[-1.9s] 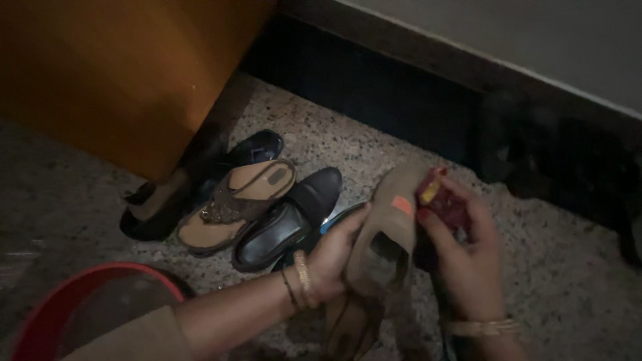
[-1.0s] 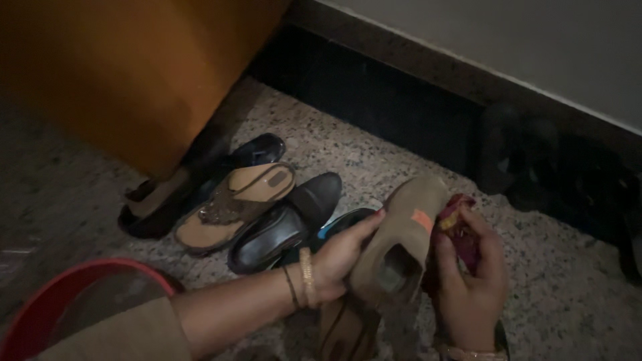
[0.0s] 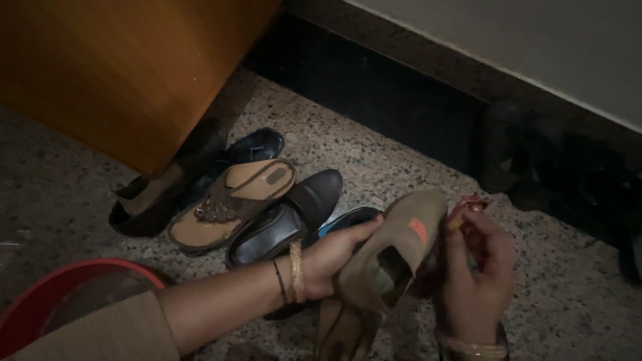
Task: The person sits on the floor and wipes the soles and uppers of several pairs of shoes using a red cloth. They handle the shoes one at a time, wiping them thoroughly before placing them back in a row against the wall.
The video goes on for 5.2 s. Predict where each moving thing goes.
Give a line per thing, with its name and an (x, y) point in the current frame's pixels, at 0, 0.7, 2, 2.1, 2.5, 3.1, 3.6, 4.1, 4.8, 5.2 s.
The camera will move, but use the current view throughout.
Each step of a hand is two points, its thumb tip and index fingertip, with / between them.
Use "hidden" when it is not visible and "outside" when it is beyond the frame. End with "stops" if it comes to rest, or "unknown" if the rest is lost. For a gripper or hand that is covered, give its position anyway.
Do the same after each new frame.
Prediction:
beige slip-on shoe with orange patch: (395, 250) (363, 196) (387, 220) (386, 227) (371, 211) (374, 206) (380, 211) (370, 192) (366, 200) (357, 195)
red cloth with gold trim: (456, 231) (391, 235) (437, 237) (438, 236) (406, 246) (411, 243) (409, 252) (395, 258) (391, 250) (381, 257)
left hand: (379, 216)/(407, 242) (340, 182)/(369, 193) (359, 205)/(382, 196) (361, 212)/(383, 204) (342, 196)/(365, 196) (349, 195)/(368, 180) (346, 196)/(367, 197) (339, 185)/(359, 184) (342, 190)/(361, 189) (333, 184)/(354, 184)
right hand: (451, 231)/(465, 215) (380, 247)/(388, 224) (431, 225)/(441, 209) (440, 225)/(448, 208) (414, 231)/(415, 214) (411, 227)/(415, 212) (423, 229)/(417, 211) (390, 232)/(394, 215) (401, 237)/(394, 218) (388, 240)/(388, 223)

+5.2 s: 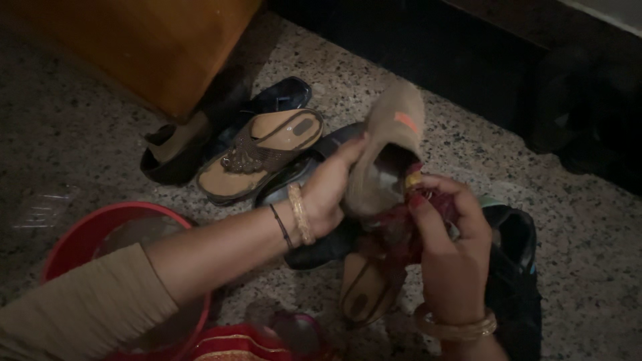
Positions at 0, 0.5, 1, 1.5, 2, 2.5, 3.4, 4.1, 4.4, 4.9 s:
beige slip-on shoe with orange patch: (386, 150) (409, 209) (390, 183) (395, 231) (403, 190) (380, 222) (390, 225) (380, 141) (372, 127) (382, 108)
red cloth with gold trim: (411, 216) (473, 196) (398, 184) (451, 190) (382, 191) (412, 179) (453, 202) (397, 215) (371, 229) (389, 216)
left hand: (360, 137)/(382, 140) (392, 191)/(407, 185) (379, 184)/(389, 169) (401, 218)/(410, 187) (361, 154)/(378, 194) (382, 165)/(382, 190) (385, 198)/(392, 210) (345, 133)/(377, 144) (342, 122)/(366, 119) (383, 128)/(359, 98)
right hand: (421, 198)/(421, 180) (486, 177)/(492, 164) (385, 219)/(389, 199) (456, 188)/(457, 177) (359, 239)/(354, 222) (413, 194)/(419, 180) (477, 180)/(471, 172) (398, 202)/(399, 185) (366, 227)/(367, 212) (390, 208)/(391, 193)

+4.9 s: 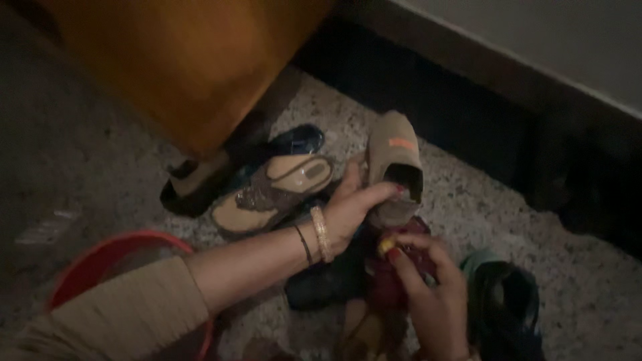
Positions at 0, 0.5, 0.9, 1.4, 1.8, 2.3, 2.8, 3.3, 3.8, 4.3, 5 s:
beige slip-on shoe with orange patch: (394, 166) (380, 131) (381, 101) (390, 82) (393, 72) (400, 68) (383, 72) stops
red cloth with gold trim: (395, 263) (424, 210) (401, 154) (392, 139) (390, 142) (391, 139) (390, 133) (402, 177) (356, 197) (279, 216) (290, 217)
left hand: (394, 185)/(373, 154) (363, 123)/(374, 118) (365, 95)/(371, 95) (387, 81)/(374, 78) (389, 103)/(375, 68) (395, 93)/(387, 70) (375, 102)/(362, 75) (349, 174)/(350, 143) (275, 191)/(280, 174) (205, 191)/(198, 172) (211, 201)/(219, 190)
right hand: (396, 256)/(397, 242) (439, 181)/(441, 174) (399, 109)/(397, 108) (393, 103)/(405, 89) (397, 95)/(407, 81) (405, 91)/(413, 81) (395, 125)/(401, 97) (416, 180)/(420, 151) (350, 215)/(349, 186) (269, 238)/(260, 208) (276, 235)/(266, 207)

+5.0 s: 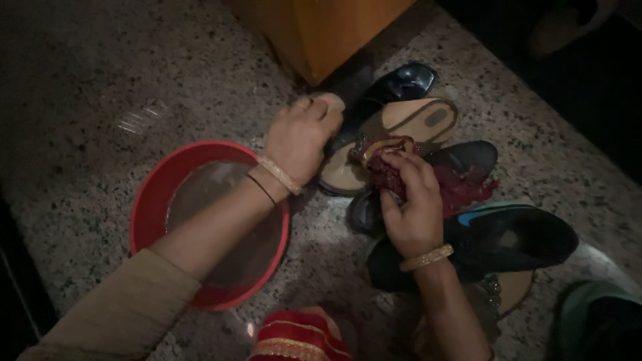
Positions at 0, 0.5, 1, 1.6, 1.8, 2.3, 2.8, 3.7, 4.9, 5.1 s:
beige slip-on shoe with orange patch: (323, 106) (466, 146) (484, 184) (432, 189) (435, 199) (456, 226) (467, 171) (486, 169) (489, 176) (513, 181)
red cloth with gold trim: (411, 175) (469, 203) (513, 221) (513, 228) (511, 226) (596, 180) (524, 227) (562, 249) (521, 279) (533, 285)
left hand: (324, 132)/(336, 122) (455, 175)/(467, 167) (530, 214)/(480, 144) (437, 149)/(457, 172) (448, 160)/(465, 174) (483, 188)/(502, 176) (486, 138)/(497, 126) (502, 135)/(507, 123) (482, 118)/(517, 142) (495, 136)/(534, 164)
right hand: (386, 191)/(388, 155) (487, 201)/(502, 162) (486, 219)/(520, 191) (484, 256)/(512, 222) (486, 252)/(499, 228) (589, 189)/(595, 170) (505, 242)/(512, 225) (532, 249)/(549, 235) (515, 257)/(521, 242) (529, 260)/(540, 246)

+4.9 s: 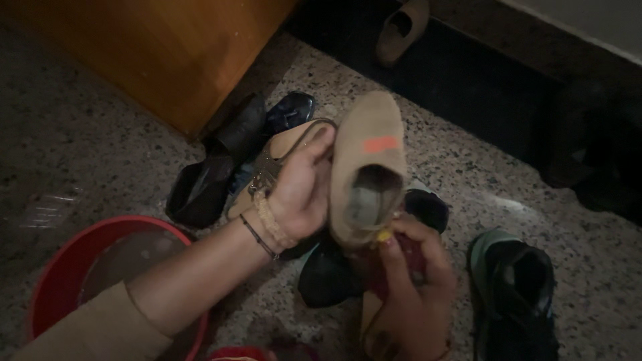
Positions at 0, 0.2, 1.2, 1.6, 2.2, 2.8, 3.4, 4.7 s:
beige slip-on shoe with orange patch: (368, 170) (384, 170) (377, 231) (392, 187) (379, 231) (372, 209) (378, 215) (379, 213)
red cloth with gold trim: (397, 256) (409, 258) (422, 187) (378, 213) (419, 194) (392, 189) (414, 187) (426, 213)
left hand: (329, 127)/(370, 138) (340, 140)/(385, 154) (368, 184)/(389, 182) (352, 169)/(386, 167) (379, 199)/(392, 178) (352, 180)/(373, 175) (359, 175)/(380, 179) (358, 174)/(399, 199)
right hand: (387, 239)/(391, 223) (399, 237)/(406, 221) (424, 175)/(429, 165) (350, 247)/(355, 228) (417, 159)/(426, 154) (377, 207)/(381, 192) (394, 197)/(395, 182) (414, 221)/(422, 205)

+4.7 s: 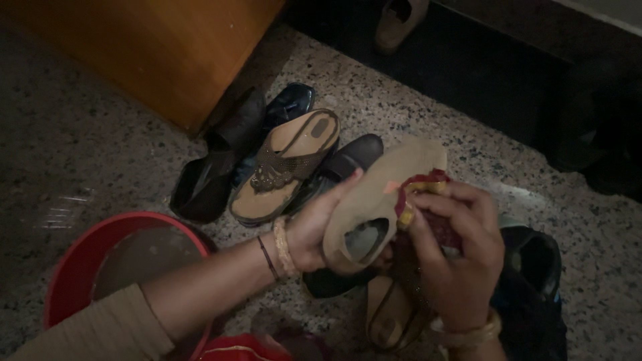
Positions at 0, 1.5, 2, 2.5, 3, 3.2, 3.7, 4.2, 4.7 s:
beige slip-on shoe with orange patch: (379, 206) (379, 206) (381, 192) (375, 209) (374, 204) (365, 221) (379, 215) (356, 166) (356, 175)
red cloth with gold trim: (426, 206) (437, 172) (390, 217) (436, 166) (386, 195) (391, 179) (433, 169) (367, 226) (412, 176)
left hand: (356, 166)/(401, 191) (356, 167)/(392, 188) (352, 156)/(390, 179) (357, 169)/(393, 190) (350, 172)/(379, 188) (357, 176)/(383, 188) (358, 177)/(381, 188) (322, 147)/(356, 154) (328, 154)/(354, 155)
right hand: (414, 213)/(422, 197) (430, 171)/(435, 161) (377, 227)/(377, 214) (432, 162)/(438, 155) (375, 207)/(379, 192) (384, 184)/(387, 172) (435, 162)/(441, 154) (351, 238)/(358, 224) (413, 172)/(420, 164)

